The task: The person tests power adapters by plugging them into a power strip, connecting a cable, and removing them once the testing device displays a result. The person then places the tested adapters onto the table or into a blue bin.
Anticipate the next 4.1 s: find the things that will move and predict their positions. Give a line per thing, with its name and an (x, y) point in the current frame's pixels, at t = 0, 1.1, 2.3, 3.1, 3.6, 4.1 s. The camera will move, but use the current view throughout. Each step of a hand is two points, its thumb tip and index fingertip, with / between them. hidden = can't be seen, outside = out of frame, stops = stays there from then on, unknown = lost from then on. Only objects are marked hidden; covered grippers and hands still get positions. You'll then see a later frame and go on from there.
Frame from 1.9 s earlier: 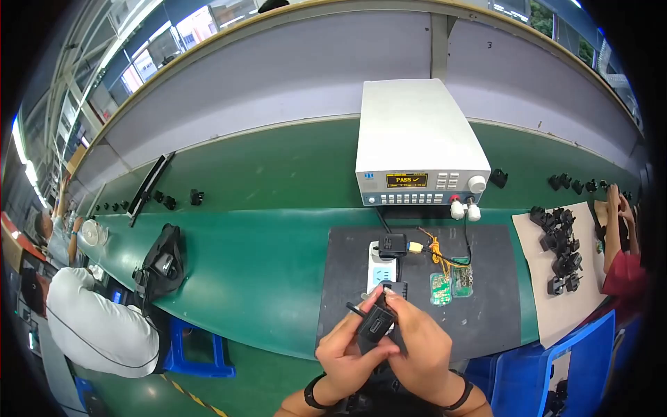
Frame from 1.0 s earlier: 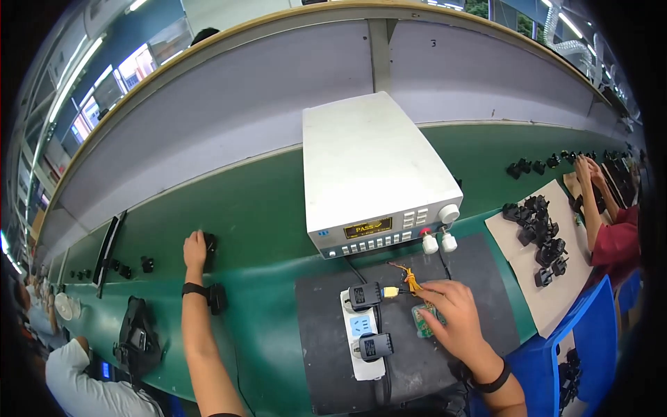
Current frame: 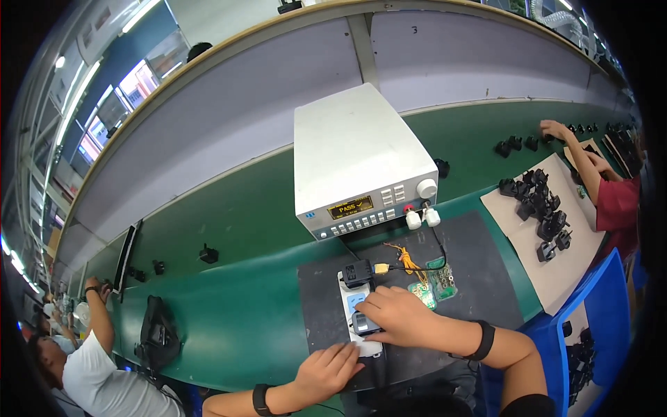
black power adapter: hidden hidden (465, 262) (359, 320) (362, 319) (368, 319)
test cable with yellow USB plug: (381, 268) (381, 268) (381, 268) (377, 266) (394, 289) (376, 314)
left hand: (358, 365)/(355, 350) (355, 374)/(355, 352) (380, 349)/(387, 325) (357, 334)/(353, 306) (359, 334)/(355, 308) (363, 335)/(361, 307)
right hand: (370, 340)/(359, 308) (532, 239)/(529, 207) (464, 233)/(436, 250) (390, 270)/(387, 251) (401, 293)/(397, 284) (387, 320)/(382, 309)

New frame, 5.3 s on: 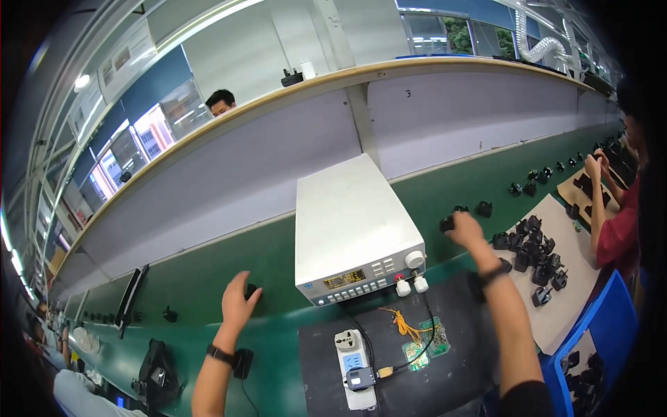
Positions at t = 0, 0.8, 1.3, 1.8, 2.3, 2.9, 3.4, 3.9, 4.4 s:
black power adapter: (251, 293) (219, 306) stops
black power adapter: (361, 378) (361, 378) (361, 378) (361, 378) (361, 374) (254, 293) (251, 304) stops
black power adapter: (448, 223) (346, 330) (355, 332) stops
black power adapter: (461, 211) (461, 211) (461, 211) (461, 211) (461, 211) (443, 229) (375, 382) (358, 376) (370, 377)
test cable with yellow USB plug: (385, 372) (381, 368) (381, 333) (369, 329) (376, 327) (376, 327) (376, 327) (376, 327) (370, 328)
left hand: (258, 288)/(248, 274) (345, 340)/(341, 317) (352, 347)/(347, 322) (350, 351)/(348, 321) (365, 388)/(356, 363) (261, 300)/(249, 288) (359, 401)/(365, 362) (349, 390)/(347, 362) (357, 391)/(353, 366)
right hand: (447, 234)/(456, 221) (390, 378)/(388, 365) (383, 338)/(381, 330) (372, 338)/(365, 322) (447, 346)/(452, 339) (444, 241)/(446, 219) (377, 371)/(358, 373) (368, 369)/(363, 373) (373, 335)/(373, 328)

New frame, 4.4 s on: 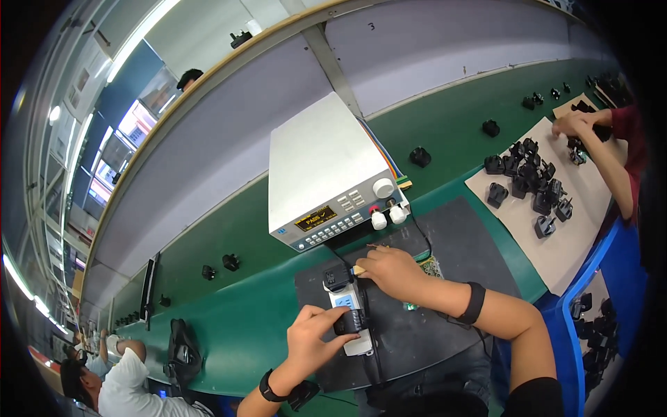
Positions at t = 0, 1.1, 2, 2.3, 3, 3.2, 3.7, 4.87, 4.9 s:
black power adapter: (336, 276) (336, 276) (283, 270) (254, 252) (213, 280) stops
black power adapter: (349, 322) (355, 318) (350, 322) (350, 322) (350, 322) (350, 322) (350, 322) (252, 251) (254, 247)
black power adapter: (420, 156) (420, 156) (437, 158) (381, 268) (324, 279) (326, 278) (337, 276) stops
test cable with yellow USB plug: (359, 269) (373, 314) (377, 316) (377, 316) (379, 312) (386, 300) (366, 271) stops
left hand: (354, 337)/(345, 311) (356, 336)/(349, 310) (297, 280)/(284, 258) (261, 257)/(251, 247) (336, 290)/(332, 264) (336, 291)/(332, 266) (340, 293)/(338, 269) (265, 261)/(251, 249) (264, 256)/(250, 244)
right hand: (365, 276)/(364, 268) (378, 320)/(371, 312) (438, 177)/(440, 157) (411, 285)/(396, 256) (386, 329)/(378, 310) (393, 308)/(386, 297) (371, 276)/(366, 266) (441, 194)/(444, 188) (442, 172)/(444, 160)

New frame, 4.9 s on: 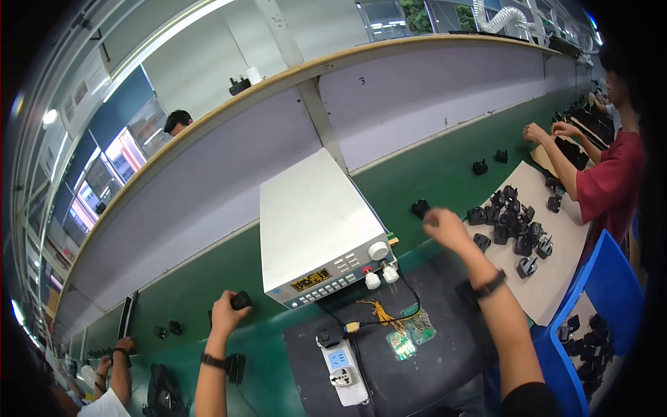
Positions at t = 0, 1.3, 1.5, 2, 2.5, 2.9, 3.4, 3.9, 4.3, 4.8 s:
black power adapter: (241, 300) (238, 322) stops
black power adapter: (329, 336) (329, 336) (329, 336) (329, 336) (329, 336) (331, 333) (246, 310) (233, 326) stops
black power adapter: (420, 208) (335, 367) (341, 365) (343, 369) stops
black power adapter: (482, 242) (482, 242) (482, 242) (482, 242) (482, 242) (478, 244) (384, 330) (315, 336) (327, 334) (328, 332)
test cable with yellow USB plug: (352, 327) (348, 322) (347, 321) (368, 363) (366, 362) (366, 364) (366, 364) (366, 364) (378, 343) (352, 324)
left hand: (249, 310)/(235, 296) (344, 382)/(341, 355) (348, 381)/(346, 355) (351, 382)/(347, 357) (344, 371)/(336, 343) (331, 344)/(322, 327) (251, 317)/(238, 313) (324, 350)/(317, 318) (333, 345)/(328, 323) (334, 346)/(328, 323)
right hand: (425, 228)/(427, 216) (352, 328)/(347, 322) (351, 326)/(346, 319) (374, 366)/(370, 359) (380, 367)/(375, 356) (470, 252)/(482, 228) (390, 337)/(377, 316) (341, 341)/(339, 334) (378, 353)/(370, 343) (355, 328)/(351, 321)

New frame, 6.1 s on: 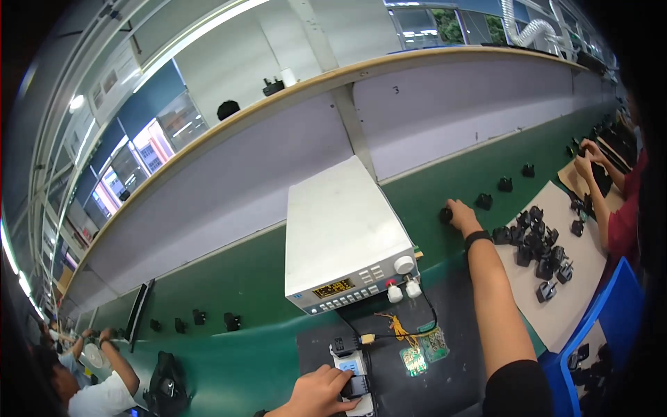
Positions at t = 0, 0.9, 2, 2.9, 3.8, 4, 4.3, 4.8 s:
black power adapter: (354, 386) (210, 324) stops
black power adapter: (345, 343) (345, 343) (345, 343) (345, 343) (269, 308) (256, 299) (236, 322) (236, 322)
black power adapter: (446, 215) (363, 375) (350, 383) (357, 382) stops
black power adapter: (484, 201) (484, 201) (484, 201) (484, 201) (455, 214) (436, 312) (349, 355) (336, 346)
test cable with yellow USB plug: (368, 339) (368, 339) (367, 336) (376, 379) stops
left hand: (357, 394)/(350, 373) (324, 358)/(317, 325) (343, 392)/(339, 368) (352, 394)/(349, 369) (277, 320)/(264, 302) (265, 304)/(254, 295) (322, 341)/(312, 312) (344, 349)/(341, 324)
right hand: (452, 219)/(445, 203) (379, 368)/(369, 362) (366, 339)/(363, 331) (376, 384)/(373, 373) (452, 224)/(456, 210) (441, 317)/(432, 306) (368, 321)/(356, 340) (381, 384)/(375, 369)

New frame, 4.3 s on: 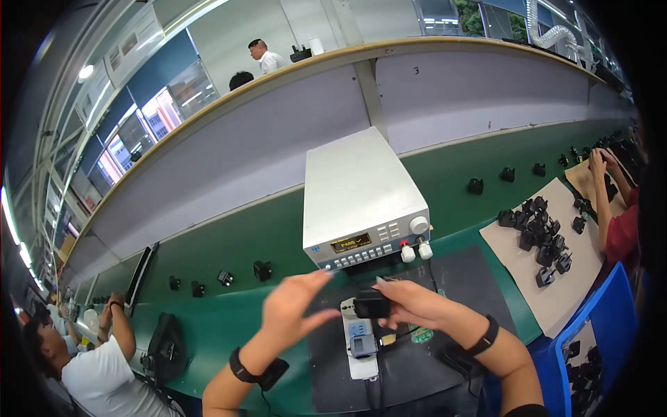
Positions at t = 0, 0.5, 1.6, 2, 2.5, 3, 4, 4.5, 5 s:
black power adapter: (363, 345) (363, 345) (363, 345) (365, 342) (274, 269) (264, 270) stops
black power adapter: (371, 304) (349, 303) (358, 302) (358, 301) (358, 301) (358, 301) (358, 301) (358, 301) (349, 300)
black power adapter: (475, 186) (475, 186) (475, 186) (475, 186) (466, 180) (366, 333) (365, 345) (366, 344) (358, 346)
test cable with yellow USB plug: (388, 339) (387, 341) (376, 300) (381, 297) (381, 297) (381, 297) (388, 337) (384, 340) (382, 342)
left hand: (330, 303)/(323, 272) (350, 314)/(348, 288) (352, 317)/(355, 290) (360, 360)/(355, 334) (285, 283)/(268, 275) (351, 335)/(353, 295) (358, 361)/(360, 335) (360, 357)/(364, 328) (354, 310)/(345, 287)
right hand: (379, 283)/(364, 303) (386, 351)/(380, 335) (374, 310)/(371, 294) (450, 247)/(459, 230) (460, 194)/(468, 181) (378, 300)/(361, 321) (392, 338)/(387, 326) (384, 349)/(378, 329) (448, 230)/(455, 211)

